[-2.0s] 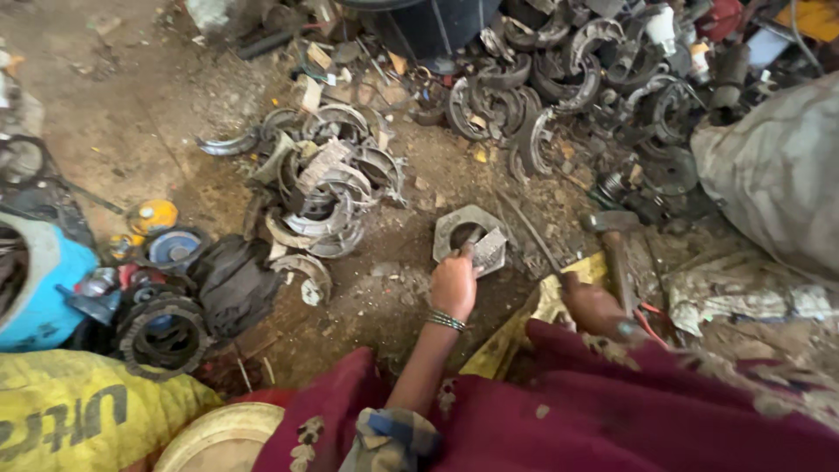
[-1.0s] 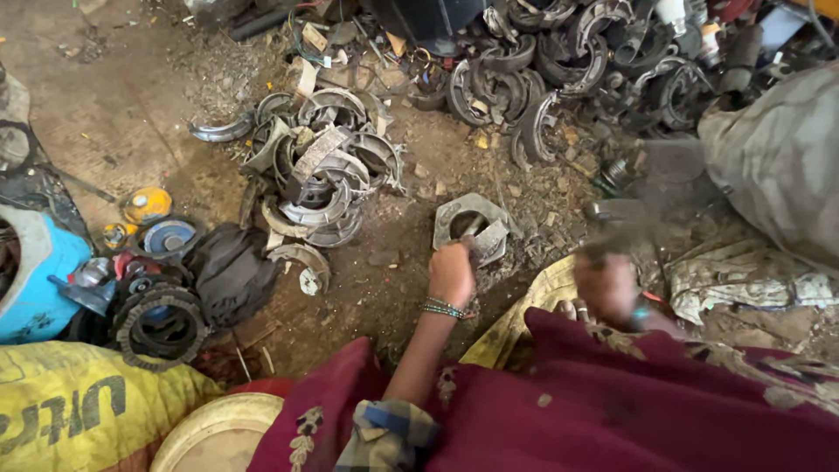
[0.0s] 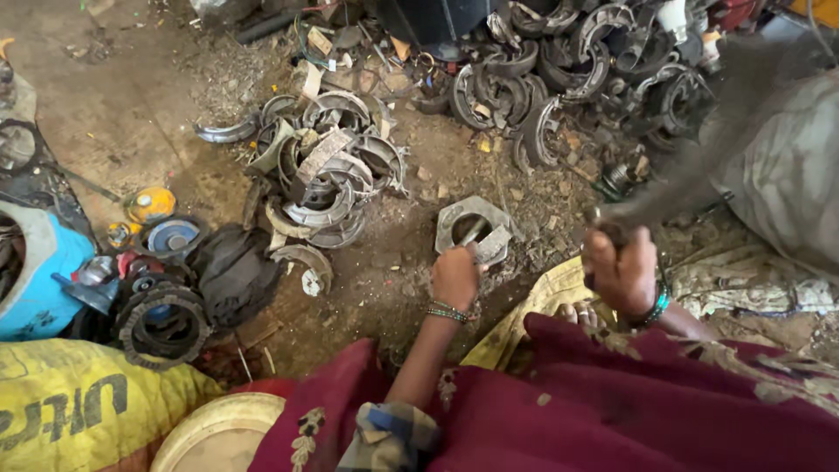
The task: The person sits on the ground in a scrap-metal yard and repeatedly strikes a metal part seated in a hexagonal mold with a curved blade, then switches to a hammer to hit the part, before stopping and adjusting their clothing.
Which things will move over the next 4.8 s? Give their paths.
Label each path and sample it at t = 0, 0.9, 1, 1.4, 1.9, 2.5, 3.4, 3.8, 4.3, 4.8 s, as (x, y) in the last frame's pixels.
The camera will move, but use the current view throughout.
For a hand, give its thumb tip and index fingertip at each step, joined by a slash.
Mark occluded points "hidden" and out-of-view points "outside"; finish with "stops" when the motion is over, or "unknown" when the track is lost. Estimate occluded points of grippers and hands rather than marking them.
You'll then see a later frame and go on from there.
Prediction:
curved blade with dark handle: (688, 170) (533, 232) (541, 214) (555, 231) (563, 238) (558, 243) stops
hammer with wooden handle: (610, 216) (610, 216) (610, 216) (610, 216) (610, 216) (610, 216) (610, 216) (610, 216) (623, 237) (628, 231)
curved metal brake shoe: (492, 245) (494, 243) (495, 238) (408, 153) (329, 194) (232, 243) stops
curved brake shoe with dark lining: (535, 130) (535, 130) (535, 130) (535, 130) (535, 130) (535, 130) (517, 232) (495, 227) stops
left hand: (480, 266)/(472, 256) (481, 256)/(476, 253) (484, 256)/(475, 252) (412, 186)/(397, 184) (399, 185)/(378, 165) (427, 206)/(413, 191) (539, 255)/(520, 256) (497, 264)/(485, 236) (479, 262)/(474, 244) (492, 273)/(480, 246)
right hand: (596, 246)/(592, 242) (551, 274)/(560, 268) (559, 267)/(572, 260) (580, 268)/(597, 242) (583, 271)/(596, 248) (542, 178)/(570, 133) (541, 273)/(529, 258) (576, 301)/(568, 277) (620, 283)/(638, 253) (630, 268)/(633, 265)

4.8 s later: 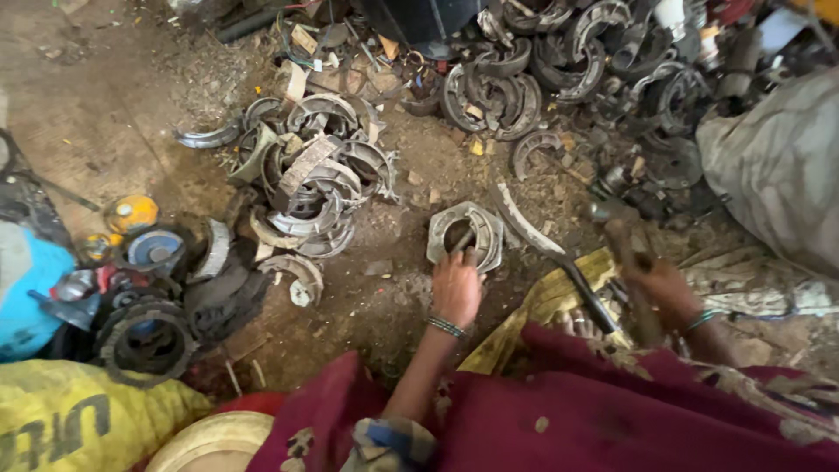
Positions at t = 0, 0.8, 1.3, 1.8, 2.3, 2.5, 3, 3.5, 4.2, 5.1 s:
hammer with wooden handle: (619, 237) (599, 227) (604, 228) (592, 203) (537, 231) (609, 199) (523, 236) (585, 234) (649, 235) (539, 255)
left hand: (482, 275)/(470, 248) (481, 276)/(474, 250) (475, 267)/(474, 269) (475, 262)/(474, 262) (471, 270)/(472, 273) (477, 263)/(475, 267) (471, 273)/(470, 273) (477, 271)/(476, 263) (474, 269)/(477, 257) (480, 266)/(483, 249)
right hand: (620, 268)/(622, 265) (588, 265)/(596, 257) (573, 251)/(582, 237) (575, 247)/(595, 237) (545, 264)/(562, 239) (585, 236)/(606, 225) (538, 270)/(554, 240) (562, 253)/(568, 241) (593, 252)/(598, 247) (561, 273)/(571, 255)

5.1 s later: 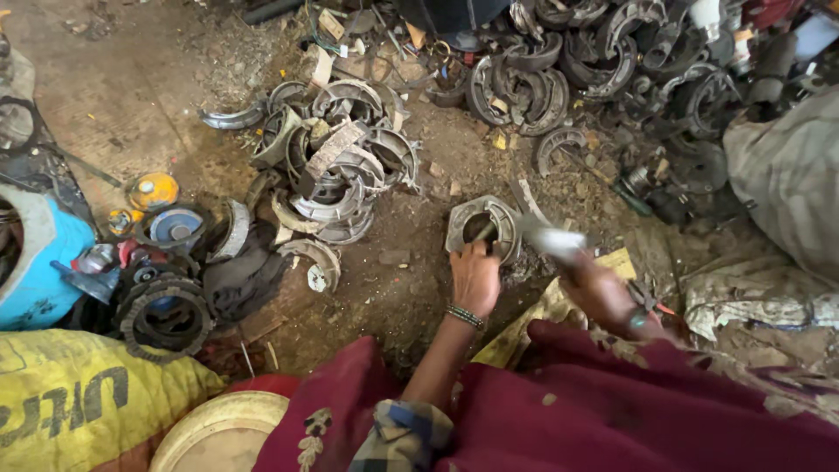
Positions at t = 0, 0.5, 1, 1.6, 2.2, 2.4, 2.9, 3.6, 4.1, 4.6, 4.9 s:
hammer with wooden handle: (560, 250) (737, 227) (588, 220) (578, 225) (547, 250) (589, 229) (543, 249) (585, 252) (769, 231) (589, 222) (744, 258)
right hand: (574, 272)/(586, 254) (637, 243)/(643, 241) (583, 263)/(606, 236) (575, 271)/(595, 248) (565, 284)/(568, 257) (586, 273)/(605, 245) (562, 278)/(569, 251) (573, 275)/(590, 248) (657, 246)/(666, 242) (586, 267)/(604, 245) (638, 254)/(653, 240)

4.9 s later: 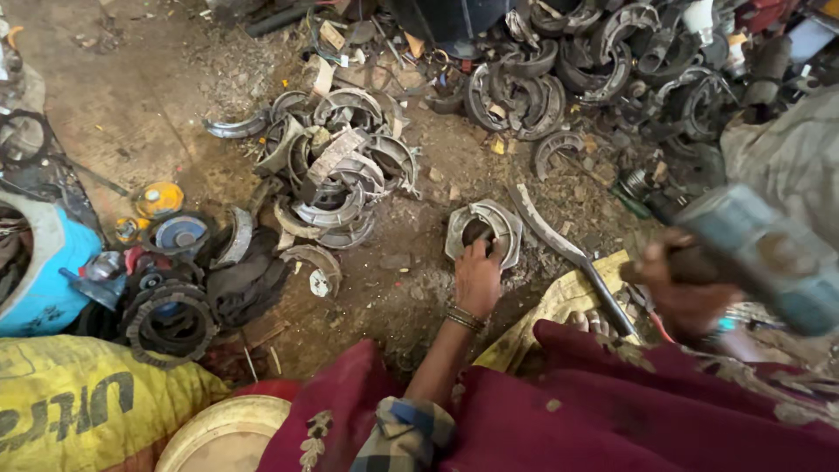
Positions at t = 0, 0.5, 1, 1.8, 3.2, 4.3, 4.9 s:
hammer with wooden handle: (745, 260) (611, 232) (556, 254) (566, 251) (578, 271) (580, 270) (659, 234)
curved brake shoe with dark lining: (503, 227) (502, 225) (506, 215) (502, 224) (482, 227) (505, 223) (507, 225)
left hand: (495, 264)/(498, 244) (498, 256)/(498, 247) (496, 256)/(496, 232) (497, 253)/(495, 235) (493, 235)/(480, 225) (491, 266)/(489, 249) (496, 257)/(496, 253)
right hand: (639, 257)/(653, 243) (601, 278)/(621, 258) (562, 291)/(573, 268) (573, 293)/(584, 264) (575, 314)/(592, 279) (576, 311)/(595, 272) (623, 275)/(621, 263)

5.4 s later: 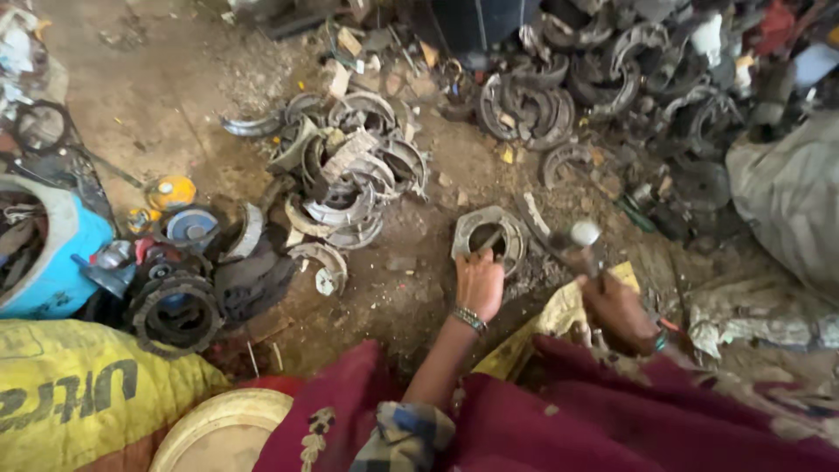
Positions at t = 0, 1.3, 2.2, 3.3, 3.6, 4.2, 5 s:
hammer with wooden handle: (582, 250) (554, 244) (752, 253) (561, 258) (634, 234) (585, 251) (587, 251)
left hand: (497, 270)/(493, 273) (496, 270)/(494, 274) (495, 288)/(496, 260) (502, 267)/(500, 261) (504, 265)/(501, 257) (503, 264)/(499, 261) (503, 265)/(502, 252)
right hand: (580, 278)/(583, 281) (564, 267)/(571, 274) (722, 300)/(691, 261) (569, 281)/(575, 274) (628, 269)/(624, 259) (585, 276)/(587, 285) (590, 275)/(590, 283)

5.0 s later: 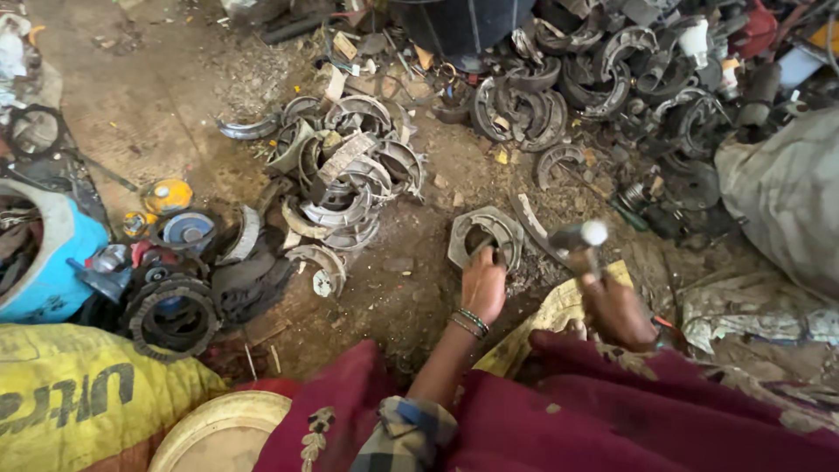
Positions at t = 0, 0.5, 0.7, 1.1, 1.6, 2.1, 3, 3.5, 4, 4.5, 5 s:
curved blade with dark handle: (539, 231) (539, 231) (539, 231) (539, 231) (539, 231) (539, 231) (580, 250) (572, 241) (656, 222) (805, 220) (667, 184)
hammer with wooden handle: (582, 252) (594, 270) (567, 258) (725, 279) (598, 259) (649, 262) (649, 265) (649, 265) (649, 265) (649, 265) hidden
curved brake shoe with dark lining: (502, 233) (504, 233) (503, 233) (504, 235) (489, 227) (482, 237) (489, 247) (496, 241) stops
left hand: (500, 266)/(498, 253) (502, 276)/(502, 251) (500, 257)/(495, 243) (502, 274)/(499, 254) (485, 268)/(487, 244) (474, 260)/(470, 236) (474, 273)/(477, 228) (488, 261)/(479, 236) (487, 263)/(479, 240) (490, 261)/(480, 237) (483, 249)/(477, 244)
right hand: (586, 275)/(586, 283) (586, 281)/(586, 280) (578, 283)/(580, 279) (637, 287)/(631, 278) (606, 288)/(617, 288) (645, 295)/(669, 277) (588, 308)/(600, 283) (580, 298)/(587, 284) (590, 287)/(588, 284) (686, 265)/(662, 255) (618, 255)/(616, 254)

